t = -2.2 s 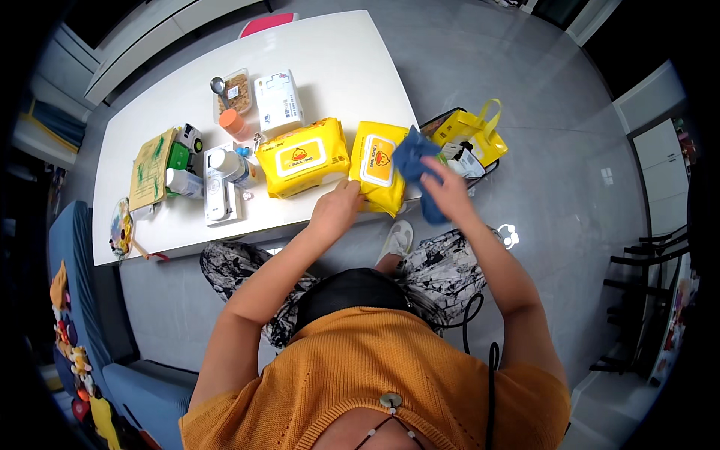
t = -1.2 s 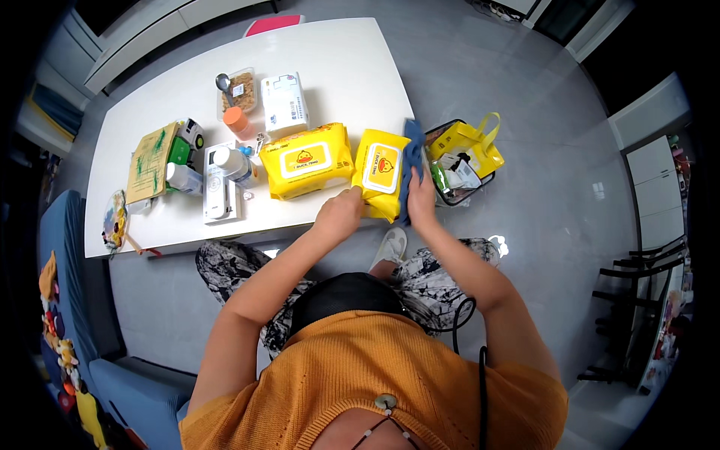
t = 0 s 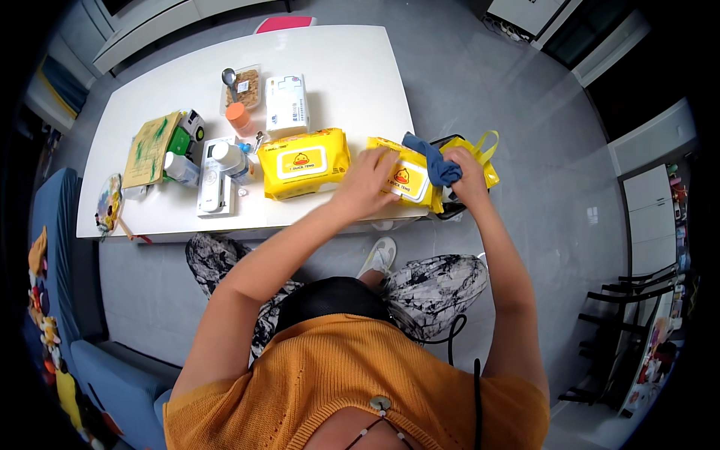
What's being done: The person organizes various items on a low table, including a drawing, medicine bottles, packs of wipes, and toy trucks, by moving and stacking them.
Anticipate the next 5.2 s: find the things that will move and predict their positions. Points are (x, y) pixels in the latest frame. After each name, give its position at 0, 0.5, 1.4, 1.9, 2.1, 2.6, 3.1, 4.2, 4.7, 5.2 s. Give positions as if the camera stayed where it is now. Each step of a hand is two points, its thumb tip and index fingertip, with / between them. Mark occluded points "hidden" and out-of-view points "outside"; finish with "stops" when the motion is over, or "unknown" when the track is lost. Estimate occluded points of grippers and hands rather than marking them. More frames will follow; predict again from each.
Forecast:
yellow wet wipes pack: (407, 177) (410, 168) (412, 167) (416, 162) (405, 166) (400, 167) (395, 169) (396, 163) (388, 131) (382, 132)
blue cleaning cloth: (434, 161) (423, 132) (435, 216) (427, 193) (426, 166) (429, 235) (434, 195) (440, 181) (429, 153) (423, 206)
left hand: (396, 194)/(397, 158) (381, 196)/(387, 139) (382, 190)/(384, 138) (397, 189)/(384, 150) (386, 206)/(383, 162) (380, 201)/(375, 167) (368, 217)/(369, 181) (393, 191)/(386, 180) (380, 157)/(365, 132) (283, 157)/(275, 141)
right hand: (449, 169)/(447, 160) (427, 140)/(428, 124) (450, 194)/(447, 190) (442, 164)/(438, 157) (431, 142)/(426, 132) (425, 209)/(422, 202) (408, 158)/(425, 168) (420, 146)/(425, 140) (427, 119)/(428, 114) (407, 180)/(406, 182)

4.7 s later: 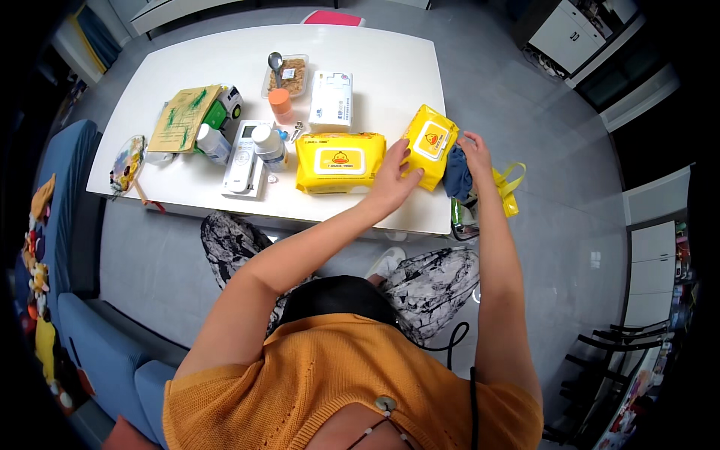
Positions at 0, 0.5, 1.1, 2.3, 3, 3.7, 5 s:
yellow wet wipes pack: (340, 163) (349, 162) (346, 174) (344, 178) (337, 181) (343, 181) (342, 179)
blue cleaning cloth: (457, 173) (444, 224) (419, 226) (395, 182) (365, 161) (361, 242) (368, 213)
left hand: (415, 170)/(404, 143) (318, 152)/(313, 134) (325, 190)/(305, 157) (314, 203)/(300, 175) (302, 195)/(298, 180) (307, 206)/(304, 198) (303, 204)/(300, 202)
right hand: (462, 140)/(462, 135) (433, 196)/(431, 197) (412, 193)/(412, 189) (388, 179)/(383, 167) (362, 154)/(355, 138) (373, 214)/(368, 201) (362, 238)/(356, 227)

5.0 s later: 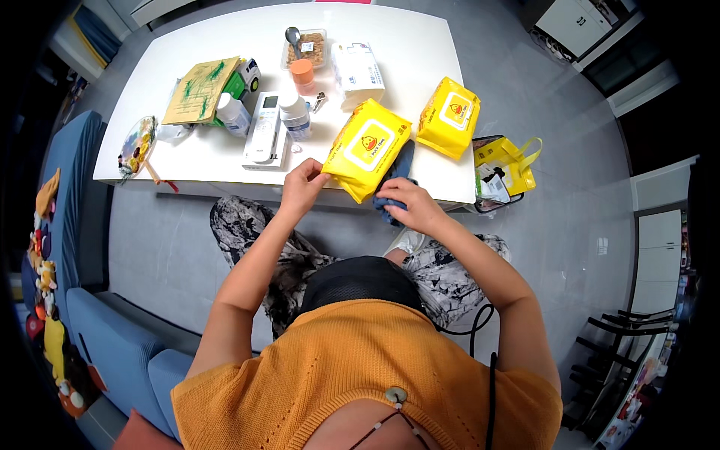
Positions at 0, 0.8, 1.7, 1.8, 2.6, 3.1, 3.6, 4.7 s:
yellow wet wipes pack: (449, 117) (449, 117) (449, 117) (449, 117) (449, 117) (449, 117) (449, 117) (440, 136)
yellow wet wipes pack: (367, 150) (364, 149) (368, 151) (368, 152) (363, 153) (360, 153) (404, 116) (417, 64)
blue cleaning cloth: (396, 182) (375, 166) (389, 187) (414, 188) (413, 191) (410, 169) (454, 154) (483, 145)
left hand: (328, 175)/(324, 173) (322, 176)/(324, 175) (324, 183)/(327, 183) (325, 183)/(327, 183) (330, 192)/(324, 182) (346, 193)/(348, 194) (373, 142)/(377, 139) (432, 152)/(410, 139)
right hand: (391, 207)/(384, 196) (379, 213)/(370, 205) (397, 216)/(387, 207) (418, 202)/(410, 191) (407, 165)/(408, 146) (395, 117)/(395, 122) (458, 95)/(450, 103) (467, 123)/(455, 117)

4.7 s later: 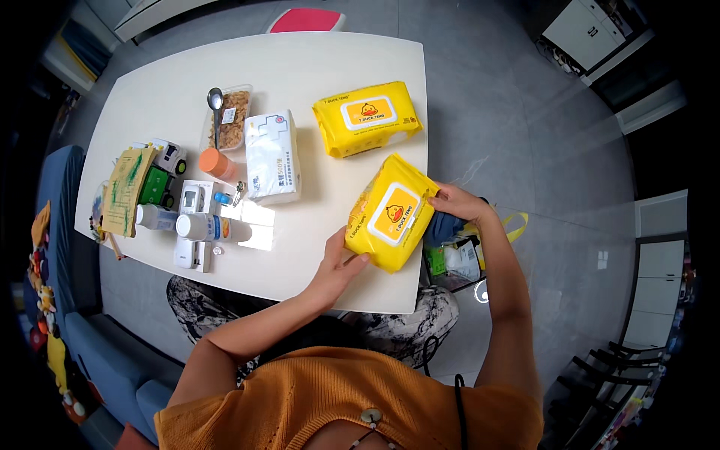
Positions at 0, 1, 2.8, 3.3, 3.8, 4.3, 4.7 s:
yellow wet wipes pack: (390, 213) (374, 104) (374, 89) (374, 86) (393, 42) (386, 35) (386, 33)
yellow wet wipes pack: (367, 118) hidden (377, 128) (374, 126) (391, 75) (386, 68) (379, 60)
blue cleaning cloth: (443, 227) (421, 166) (416, 171) (407, 169) (414, 122) (409, 111) (411, 135)
left hand: (363, 254)/(346, 226) (327, 118)/(314, 107) (349, 126)/(346, 112) (342, 125)/(345, 111) (360, 72)/(365, 59) (354, 64)/(353, 55) (358, 96)/(361, 89)
right hand: (424, 201)/(414, 186) (418, 117)/(416, 116) (412, 122)/(404, 126) (412, 124)/(406, 127) (424, 82)/(418, 83) (413, 72)/(410, 73) (415, 98)/(410, 97)

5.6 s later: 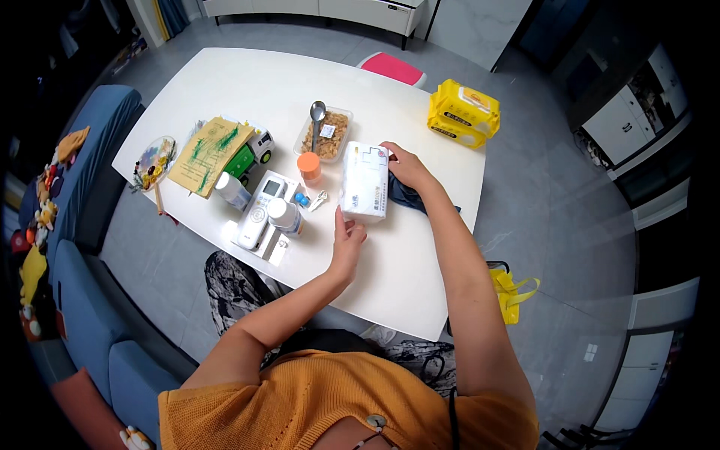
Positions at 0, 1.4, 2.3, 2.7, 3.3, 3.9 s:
blue cleaning cloth: (406, 193) (448, 208) (448, 208) (446, 207) (395, 280) (356, 261)
white rectangular tissue pack: (364, 181) (451, 147) (452, 148) (458, 148) stops
left hand: (362, 226)/(342, 206) (421, 158)/(420, 130) (434, 158)/(423, 136) (423, 168)/(412, 146) (325, 269)/(334, 258) (225, 238)/(229, 227)
right hand: (390, 162)/(383, 145) (463, 183)/(475, 167) (458, 178)/(475, 164) (461, 183)/(480, 177) (396, 256)/(390, 253) (354, 236)/(352, 233)

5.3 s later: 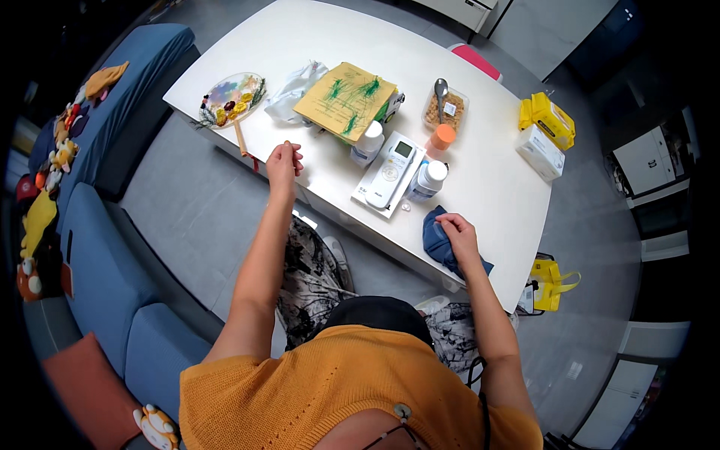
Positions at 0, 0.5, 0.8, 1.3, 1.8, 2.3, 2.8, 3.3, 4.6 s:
blue cleaning cloth: (441, 241) (438, 220) (437, 220) (435, 219) (464, 243) (529, 260) (530, 229) (528, 229) (452, 236)
crumpled white plastic tissue packet: (292, 93) (292, 93) (292, 88) (237, 100) (424, 179) (564, 191) (564, 148) (568, 150) (557, 150)
left hand: (287, 141)/(298, 148) (288, 116)/(273, 101) (294, 118)/(284, 115) (244, 142)/(237, 144) (351, 223)/(340, 200) (526, 172)/(515, 158) (546, 130)/(537, 115) (534, 143)/(525, 115) (387, 202)/(390, 194)
right hand: (442, 221)/(438, 219) (414, 232)/(411, 218) (416, 234)/(413, 218) (419, 233)/(417, 218) (478, 232)/(476, 216) (551, 240)/(559, 223) (547, 204)/(558, 188) (541, 201)/(550, 184) (445, 214)/(452, 196)

